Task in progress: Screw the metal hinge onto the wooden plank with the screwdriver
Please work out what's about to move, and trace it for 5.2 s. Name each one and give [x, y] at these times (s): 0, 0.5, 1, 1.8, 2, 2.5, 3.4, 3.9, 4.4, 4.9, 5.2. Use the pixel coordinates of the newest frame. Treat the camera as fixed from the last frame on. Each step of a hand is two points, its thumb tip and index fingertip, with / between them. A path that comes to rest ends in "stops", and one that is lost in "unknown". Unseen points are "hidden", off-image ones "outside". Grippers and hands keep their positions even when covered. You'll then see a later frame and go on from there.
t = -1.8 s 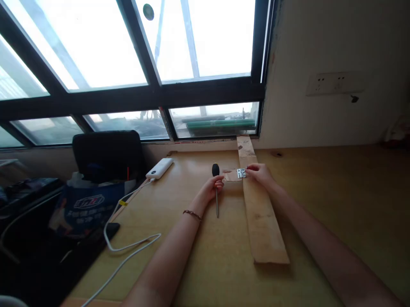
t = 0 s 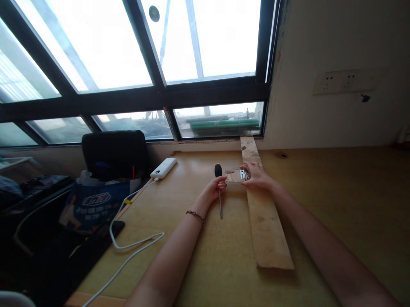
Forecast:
black and yellow screwdriver: [219, 182] [215, 182] [204, 144] [227, 149] [227, 149] [235, 147] [240, 145] [236, 144] [238, 145] stops
left hand: [226, 177]/[220, 180] [218, 172]/[216, 177] [206, 133]/[211, 142] [238, 148]/[233, 150] [238, 150]/[233, 151] [247, 152]/[238, 151] [247, 152]/[243, 150] [242, 151]/[238, 143] [251, 150]/[242, 149] [245, 153]/[240, 143] [249, 155]/[242, 145]

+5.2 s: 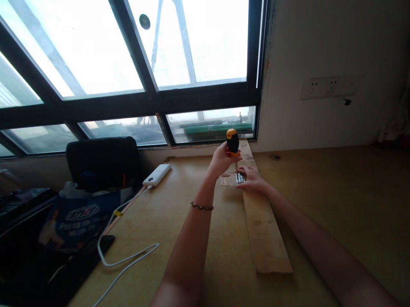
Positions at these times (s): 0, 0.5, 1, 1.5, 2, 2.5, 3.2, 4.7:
black and yellow screwdriver: [234, 150] [230, 150] [230, 151] [231, 151] [236, 151] [233, 151] [230, 152] [239, 160]
left hand: [243, 159]/[236, 150] [240, 155]/[230, 154] [239, 160]/[234, 150] [245, 156]/[234, 153] [244, 161]/[239, 152] [240, 158]/[236, 149] [239, 160]/[231, 154] [244, 173]/[247, 164]

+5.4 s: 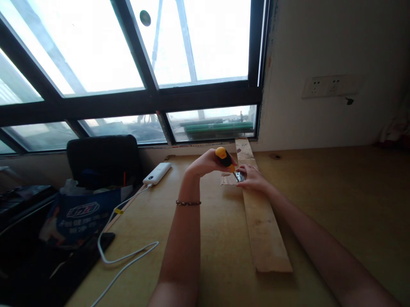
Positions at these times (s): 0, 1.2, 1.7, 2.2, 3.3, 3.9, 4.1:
black and yellow screwdriver: [227, 162] [217, 146] [220, 148] [229, 151] stops
left hand: [232, 172]/[236, 163] [226, 148]/[217, 145] [230, 149]/[221, 146] [237, 156]/[231, 151] [237, 158]/[233, 153] stops
right hand: [237, 185]/[237, 170] [237, 185]/[236, 170] [241, 184]/[239, 164] [243, 181]/[241, 165] stops

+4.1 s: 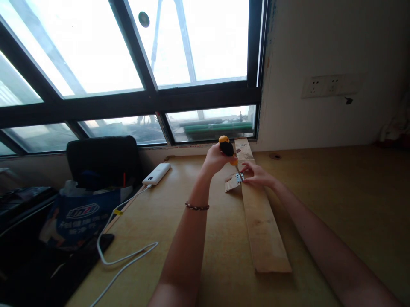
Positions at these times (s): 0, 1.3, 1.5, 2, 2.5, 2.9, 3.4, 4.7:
black and yellow screwdriver: [230, 153] [234, 152] [234, 151] [238, 152] [238, 153] [241, 149] [239, 151] [240, 153]
left hand: [238, 160]/[231, 154] [242, 157]/[234, 152] [242, 157]/[233, 151] [247, 158]/[240, 146] [248, 158]/[236, 148] [248, 155]/[241, 146] [252, 162]/[240, 146] [248, 167]/[244, 152]

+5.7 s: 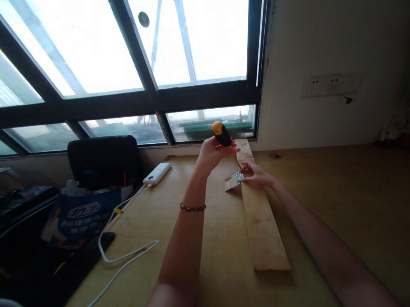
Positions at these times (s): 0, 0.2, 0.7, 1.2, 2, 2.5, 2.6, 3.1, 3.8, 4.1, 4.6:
black and yellow screwdriver: [227, 142] [219, 143] [197, 192] [221, 228] [280, 203] [305, 196] [304, 196] [301, 198] stops
left hand: [237, 151]/[233, 142] [231, 148]/[225, 141] [197, 181]/[200, 182] [225, 212]/[229, 203] [241, 219]/[252, 209] [241, 216]/[249, 213] [241, 216]/[248, 213] [241, 217]/[248, 214] [241, 217]/[248, 215] [241, 217]/[248, 215] [240, 215]/[247, 211]
right hand: [243, 181]/[241, 165] [242, 181]/[240, 166] [253, 184]/[253, 173] [274, 201]/[275, 218] [277, 199]/[275, 194] [300, 195]/[302, 196] [299, 196]/[302, 197] [298, 198]/[301, 199] [297, 200]/[300, 199] [294, 200]/[301, 199] [300, 200]/[303, 200]

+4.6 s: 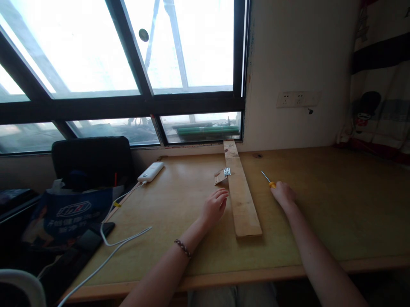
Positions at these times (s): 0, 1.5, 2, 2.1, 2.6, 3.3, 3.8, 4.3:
black and yellow screwdriver: [273, 186] [281, 189] stops
small wooden block with metal hinge: [221, 177] [219, 175] [219, 170] [220, 169] [232, 166] [234, 170] stops
left hand: [225, 199]/[231, 196] [223, 183]/[221, 176] [226, 181]/[220, 172] [225, 179]/[220, 171] [230, 177]/[229, 172] [227, 177]/[224, 171] [235, 182]/[236, 176] [239, 184]/[239, 177]
right hand: [273, 188]/[276, 189] [237, 183]/[235, 177] [237, 184]/[234, 176] [237, 183]/[234, 176] [245, 175]/[245, 167] [241, 176]/[241, 168] [246, 174]/[248, 168] [248, 173]/[249, 169]

